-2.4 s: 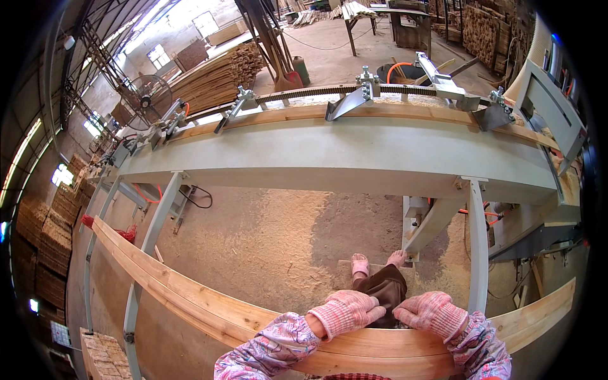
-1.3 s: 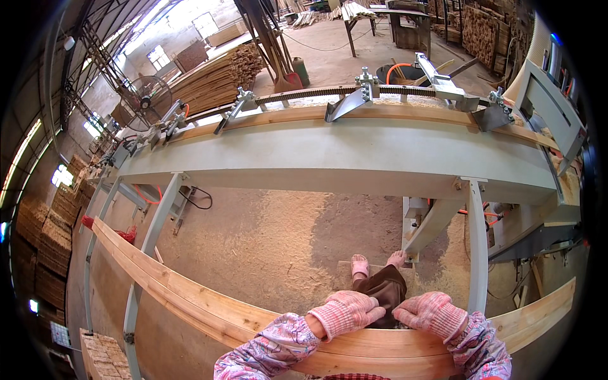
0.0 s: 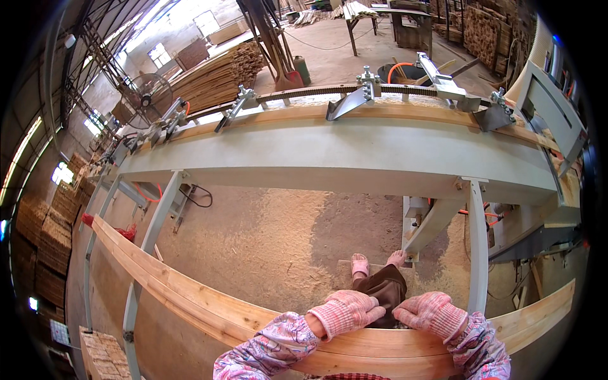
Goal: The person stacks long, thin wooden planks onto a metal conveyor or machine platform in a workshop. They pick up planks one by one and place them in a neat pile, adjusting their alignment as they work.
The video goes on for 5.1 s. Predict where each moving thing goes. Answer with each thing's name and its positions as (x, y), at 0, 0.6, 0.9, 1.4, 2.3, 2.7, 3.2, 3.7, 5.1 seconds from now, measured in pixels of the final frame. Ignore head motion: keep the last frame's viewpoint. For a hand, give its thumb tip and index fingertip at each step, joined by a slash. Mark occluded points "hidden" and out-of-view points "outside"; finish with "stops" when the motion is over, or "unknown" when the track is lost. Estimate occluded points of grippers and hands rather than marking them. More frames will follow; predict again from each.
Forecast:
left hand: (366, 318)/(379, 311) (370, 315)/(381, 308) (391, 320)/(394, 289) outside outside (335, 371)/(357, 331) (351, 329)/(353, 293) (361, 313)/(358, 299) outside
right hand: (397, 316)/(399, 312) (396, 321)/(393, 316) (394, 339)/(394, 326) (395, 339)/(398, 327) (395, 342)/(398, 326) (390, 347)/(392, 330) (387, 316)/(387, 309) (386, 317)/(392, 315) (388, 316)/(394, 315)

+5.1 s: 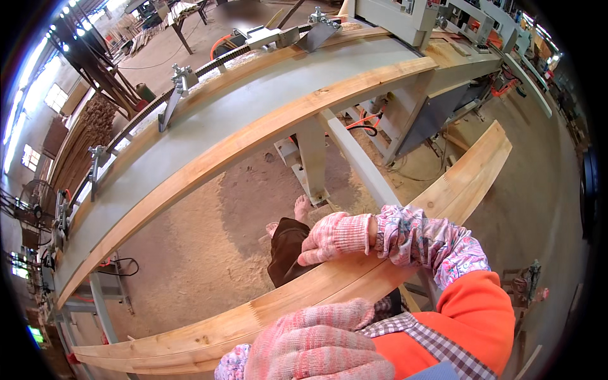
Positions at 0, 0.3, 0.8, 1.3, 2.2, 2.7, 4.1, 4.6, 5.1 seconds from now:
left hand: outside/(375, 356) outside/(370, 355) outside/(367, 362) outside (282, 277)/(282, 264) (281, 275)/(280, 263) (284, 275)/(281, 264) (279, 282)/(283, 272) (283, 274)/(281, 265)

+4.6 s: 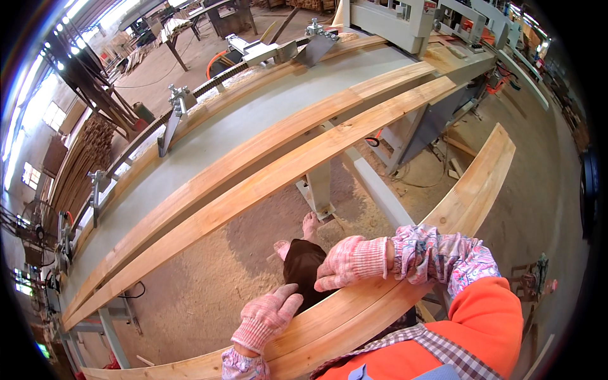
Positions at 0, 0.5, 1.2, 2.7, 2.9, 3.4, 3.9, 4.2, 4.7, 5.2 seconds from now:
bundle of long wooden planks: (318, 332) (318, 332) (318, 332) (363, 305) (366, 303) (374, 305) (371, 303) (378, 301) (391, 296) (339, 310)
long thin wooden plank: (242, 195) (242, 195) (242, 195) (242, 195) (292, 221) (354, 275) (365, 281) (371, 279) (380, 281) (328, 302)
left hand: (294, 307)/(298, 296) (299, 300)/(295, 289) (298, 305)/(295, 294) (300, 351)/(289, 331) (301, 350)/(290, 331) (303, 348)/(282, 315) (303, 351)/(270, 316) (300, 352)/(278, 315) (301, 349)/(289, 322) (297, 343)/(282, 315)
right hand: (320, 289)/(327, 280) (320, 288)/(327, 280) (312, 283)/(304, 277) (316, 295)/(308, 269) (299, 244)/(273, 218) (336, 309)/(325, 291) (361, 313)/(345, 294) (365, 313)/(348, 293) (358, 327)/(341, 299) (381, 305)/(376, 268)

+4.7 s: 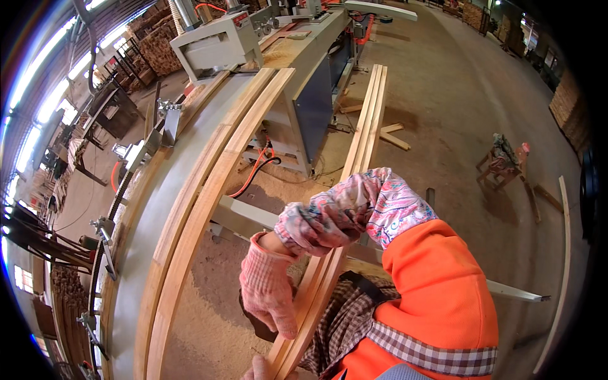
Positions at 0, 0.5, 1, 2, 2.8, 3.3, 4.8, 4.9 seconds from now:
bundle of long wooden planks: (312, 299) (287, 330) (298, 326) (297, 317) (297, 317) (297, 315) outside outside
long thin wooden plank: (303, 290) (279, 326) (286, 326) (287, 318) (287, 318) hidden hidden hidden
long thin wooden plank: (190, 237) (190, 237) (190, 237) (257, 263) (268, 259) (275, 282) outside (241, 378)
long thin wooden plank: (171, 231) (171, 231) (171, 231) (171, 231) (171, 231) (171, 231) outside outside
left hand: (288, 372)/(256, 357) (285, 369)/(254, 353) (287, 379)/(261, 356) (218, 353)/(198, 332) (240, 350)/(235, 333) (262, 353)/(257, 333) (222, 325)/(213, 317) (233, 329)/(227, 324)
right hand: (298, 339)/(285, 320) (293, 315)/(277, 287) (269, 325)/(291, 303) (257, 331)/(239, 325) (256, 330)/(243, 322) (257, 326)/(252, 317) (270, 296)/(250, 302) (266, 296)/(249, 301)

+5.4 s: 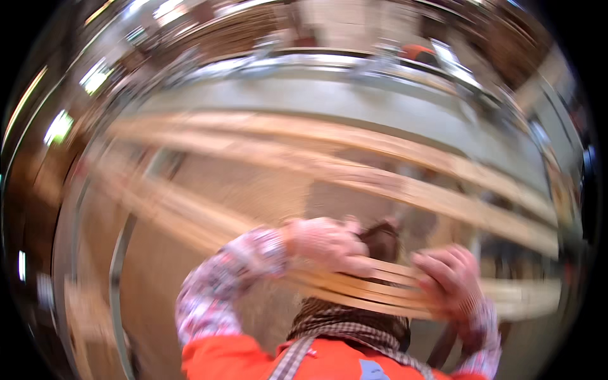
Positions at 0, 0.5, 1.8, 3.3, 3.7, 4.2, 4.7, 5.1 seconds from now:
bundle of long wooden planks: (328, 282) (405, 304) (409, 302) (404, 298) (420, 299) (427, 302) (427, 301) (405, 296)
long thin wooden plank: (333, 259) (482, 294) hidden hidden hidden hidden hidden hidden
long thin wooden plank: (318, 166) (318, 166) (428, 223) (444, 266) hidden hidden hidden hidden
long thin wooden plank: (323, 131) (323, 131) (323, 131) (323, 131) (402, 147) (429, 218) (456, 251) (453, 258)
left hand: (351, 270)/(366, 267) (349, 280)/(369, 250) (348, 216)/(342, 200) (352, 262)/(359, 233) (340, 155)/(353, 121) (333, 206)/(345, 179) (344, 223)/(352, 219) (335, 235)/(348, 231)
right hand: (420, 281)/(418, 260) (388, 278)/(391, 261) (385, 275)/(386, 258) (383, 269)/(391, 257) (394, 268)/(396, 250) (392, 272)/(397, 254) stops

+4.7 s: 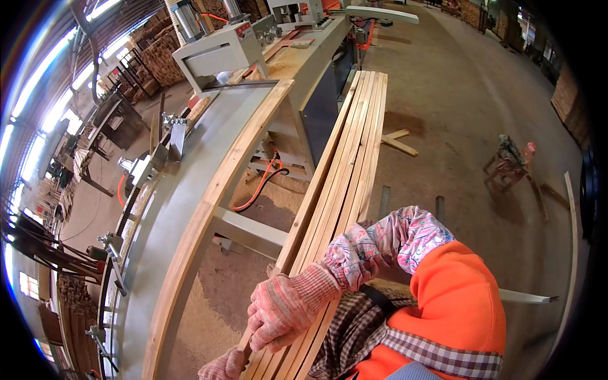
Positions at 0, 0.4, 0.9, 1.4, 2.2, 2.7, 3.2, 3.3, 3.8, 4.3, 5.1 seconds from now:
bundle of long wooden planks: (313, 328) (314, 329) (312, 326) (313, 333) (314, 329) (316, 328) outside outside outside outside outside
long thin wooden plank: (188, 242) (188, 242) (185, 256) (240, 263) (281, 266) (286, 265) hidden hidden hidden hidden hidden
long thin wooden plank: hidden (133, 238) (133, 238) (133, 238) (133, 238) (133, 238) (133, 238) (133, 238) (133, 238) (155, 361) outside
left hand: (238, 361)/(239, 350) (251, 365)/(251, 353) (179, 313)/(155, 295) (206, 346)/(187, 325) (238, 368)/(234, 351) (254, 358)/(247, 343) (264, 356)/(249, 354) (265, 357)/(256, 353) (261, 350)/(261, 357) (246, 343)/(239, 336) (245, 344)/(239, 353)
right hand: (275, 351)/(260, 345) (277, 353)/(260, 346) (272, 346)/(261, 341) (275, 349)/(265, 342) (273, 352)/(255, 347) (277, 351)/(259, 344) (287, 326)/(263, 314) (297, 323)/(276, 306) (300, 300)/(276, 286) (222, 226)/(193, 225) (272, 308)/(272, 295)

